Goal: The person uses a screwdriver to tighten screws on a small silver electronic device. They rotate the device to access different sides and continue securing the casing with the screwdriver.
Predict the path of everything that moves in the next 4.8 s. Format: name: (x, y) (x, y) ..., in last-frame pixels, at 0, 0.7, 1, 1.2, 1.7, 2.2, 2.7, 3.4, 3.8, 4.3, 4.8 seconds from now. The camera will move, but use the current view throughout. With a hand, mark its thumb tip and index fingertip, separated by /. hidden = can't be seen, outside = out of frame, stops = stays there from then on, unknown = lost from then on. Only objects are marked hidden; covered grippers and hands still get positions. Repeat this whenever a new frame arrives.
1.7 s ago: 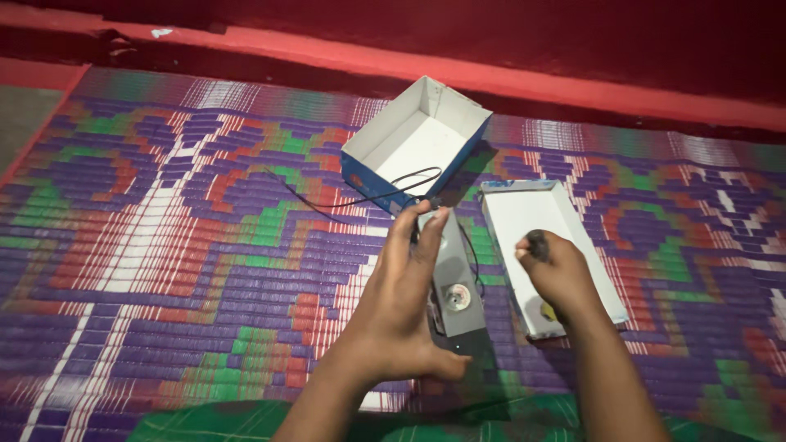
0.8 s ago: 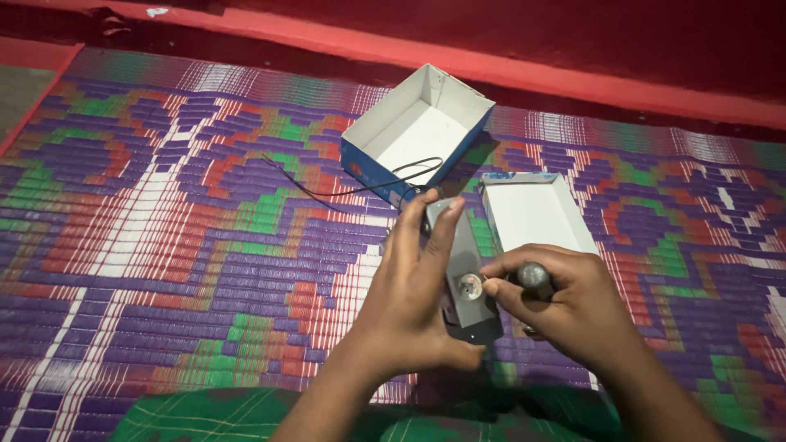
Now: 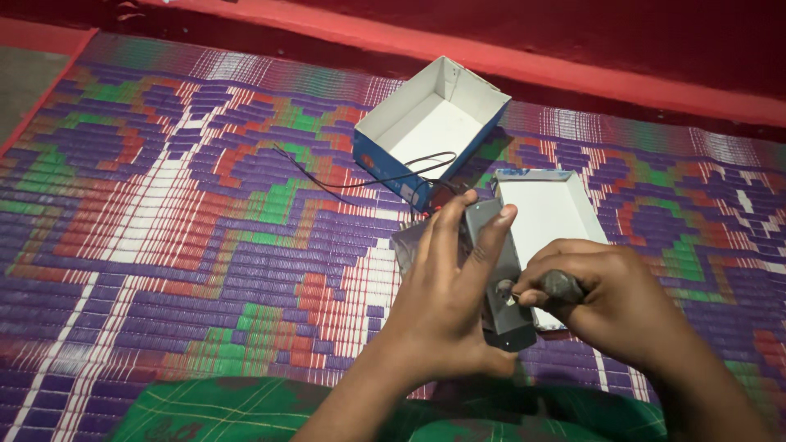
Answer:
silver electronic device with black cord: (497, 271) (496, 266) (495, 266) (489, 258) stops
dark-handled screwdriver: (565, 289) (540, 285) (515, 293) (502, 299) (518, 266) (542, 261) (540, 260) (546, 266) (544, 267) (546, 278) (551, 281)
left hand: (516, 365)/(511, 210) (505, 357)/(502, 199) (503, 363)/(503, 199) (505, 354)/(501, 198) (503, 349)/(492, 192) (502, 356)/(490, 191) (501, 349)/(484, 186) (495, 356)/(481, 187) (495, 352)/(482, 188) (497, 350)/(484, 189) (491, 356)/(490, 194)
right hand: (523, 302)/(517, 288) (529, 290)/(512, 275) (541, 312)/(510, 285) (519, 313)/(503, 284) (507, 297)/(494, 274) (502, 290)/(513, 269) (490, 275)/(510, 273) (503, 272)/(512, 275) (495, 279)/(511, 273) (495, 292)/(493, 282) (503, 294)/(499, 286)

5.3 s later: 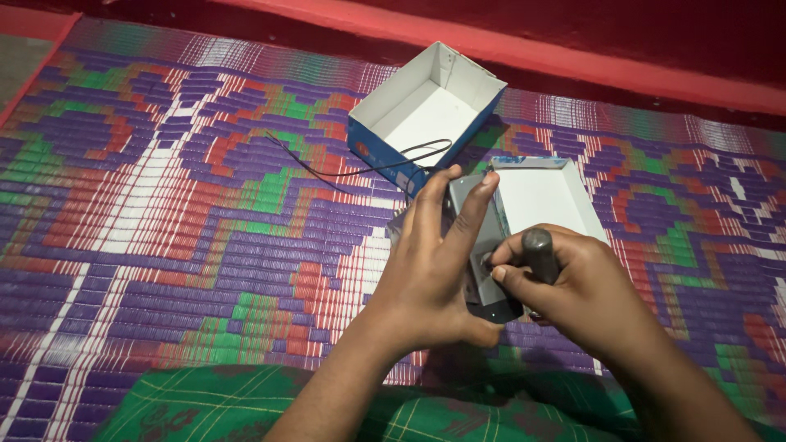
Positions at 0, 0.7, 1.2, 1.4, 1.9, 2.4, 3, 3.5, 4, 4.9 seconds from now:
dark-handled screwdriver: (543, 263) (544, 256) (547, 252) (541, 253) (545, 255) (658, 255) (647, 258) (624, 268) (628, 267) (620, 265)
left hand: (490, 339)/(492, 176) (493, 334)/(491, 172) (493, 340)/(495, 178) (493, 337)/(489, 173) (486, 328)/(475, 165) stops
right hand: (495, 271)/(499, 270) (497, 269)/(498, 267) (496, 267)/(496, 270) (495, 269)/(495, 273) (504, 261)/(496, 257) (621, 235)/(635, 220) (642, 257)/(677, 234) (619, 268)/(643, 241) (621, 268)/(626, 254) (641, 291)/(685, 264)

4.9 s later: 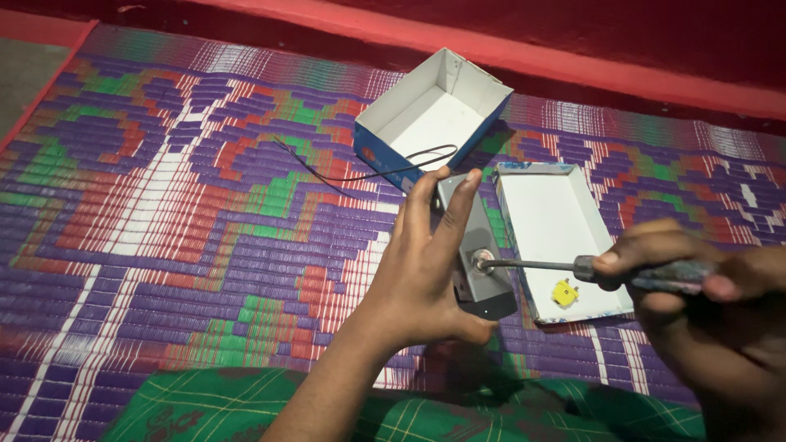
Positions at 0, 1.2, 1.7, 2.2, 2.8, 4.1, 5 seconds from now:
silver electronic device with black cord: (476, 244) (478, 244) (479, 245) (480, 245) (481, 245) (478, 244) (481, 263)
dark-handled screwdriver: (620, 271) (627, 274) (630, 271) (630, 270) (621, 269) (628, 251) (521, 284)
left hand: (486, 333)/(472, 169) (486, 335)/(474, 166) (489, 333)/(475, 168) (490, 335)/(477, 169) (490, 339)/(478, 169) (489, 333)/(475, 165) (484, 355)/(492, 186)
right hand: (641, 299)/(686, 271) (647, 284)/(702, 256) (666, 277)/(707, 254) (654, 278)/(699, 250) (647, 283)/(671, 241) (685, 277)/(714, 238) (488, 347)/(504, 193)

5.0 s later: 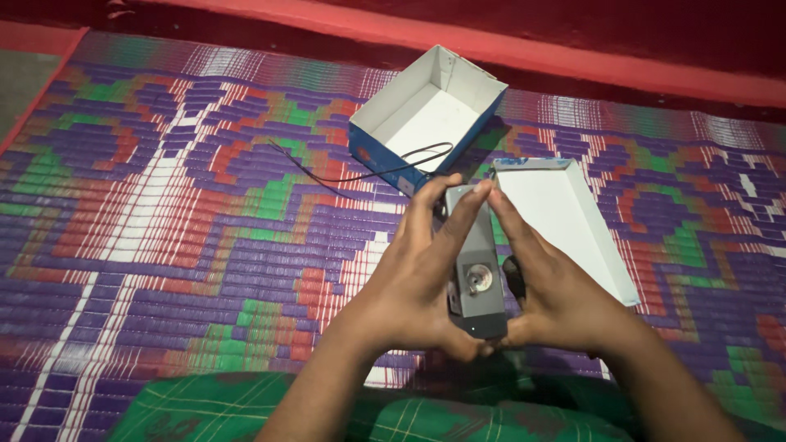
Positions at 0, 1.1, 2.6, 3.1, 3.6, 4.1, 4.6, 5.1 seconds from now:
silver electronic device with black cord: (474, 260) (475, 259) (426, 220) (419, 243) (416, 245) (433, 243) (475, 274) (473, 271)
dark-handled screwdriver: (515, 280) (523, 267) (534, 269) (521, 258) (513, 268) (520, 261) (514, 309) (502, 309)
left hand: (478, 353)/(481, 182) (474, 348)/(489, 184) (472, 290)/(413, 151) (425, 274)/(382, 191) (432, 281)/(368, 214) (452, 281)/(382, 219) (489, 320)/(429, 249) (494, 311)/(429, 245)
right hand: (483, 344)/(495, 189) (505, 345)/(495, 181) (495, 267)/(498, 261) (485, 244)/(487, 252) (485, 257)/(482, 257) (497, 242)/(495, 247) (527, 206)/(523, 217) (521, 205)/(517, 213)

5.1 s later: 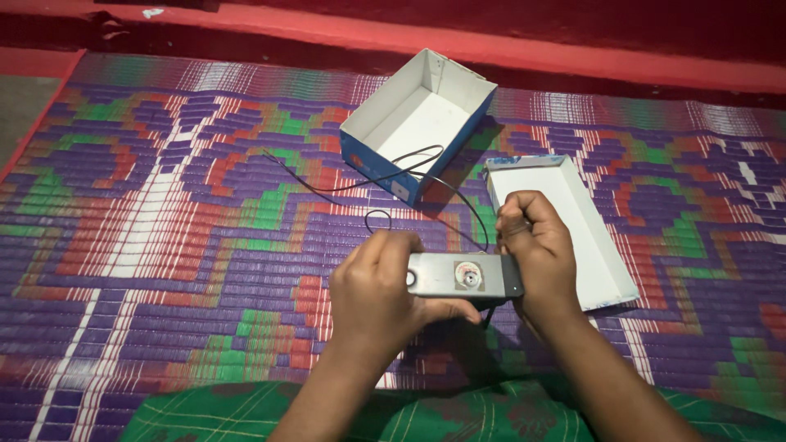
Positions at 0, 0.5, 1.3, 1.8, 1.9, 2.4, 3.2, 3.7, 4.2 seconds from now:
silver electronic device with black cord: (459, 276) (457, 276) (436, 245) (445, 236) (447, 239) (435, 252) (426, 278) (422, 286) (425, 280)
dark-handled screwdriver: (491, 313) (487, 315) (527, 270) (506, 291) (502, 296) (493, 310) (487, 317) (496, 326) (503, 323)
left hand: (481, 316)/(413, 252) (476, 315)/(415, 251) (459, 278)/(395, 226) (455, 285)/(418, 226) (457, 303)/(421, 224) (444, 304)/(426, 224) (415, 400)/(428, 192) (407, 388)/(437, 212) (418, 370)/(445, 208)
right hand: (505, 209)/(502, 216) (506, 205)/(499, 216) (496, 274)/(494, 271) (479, 251)/(479, 251) (477, 250)/(478, 251) (465, 260)/(466, 259) (451, 279)/(453, 271) (448, 280)/(455, 278) (450, 271)/(452, 267)

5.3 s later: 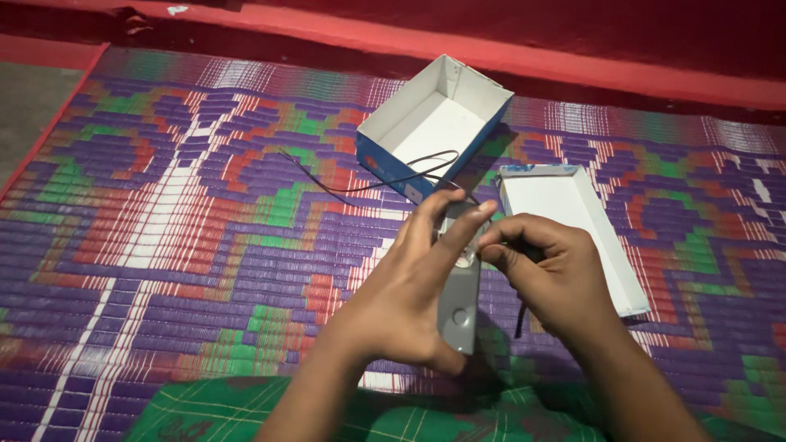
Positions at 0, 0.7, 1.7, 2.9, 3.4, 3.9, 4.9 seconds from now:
silver electronic device with black cord: (461, 280) (460, 280) (459, 280) (471, 286) stops
dark-handled screwdriver: (522, 313) (530, 258) (525, 269) (534, 274) (536, 274) (539, 303) (525, 309)
left hand: (462, 366)/(489, 201) (458, 365)/(488, 204) (458, 367)/(484, 202) (465, 372)/(504, 210) (466, 372)/(508, 208) (466, 370)/(508, 210) (464, 370)/(501, 208)
right hand: (485, 251)/(482, 243) (492, 255)/(492, 246) (483, 267)/(480, 252) (487, 268)/(483, 247) (492, 267)/(486, 250) (490, 259)/(489, 245) (485, 254)/(484, 253)

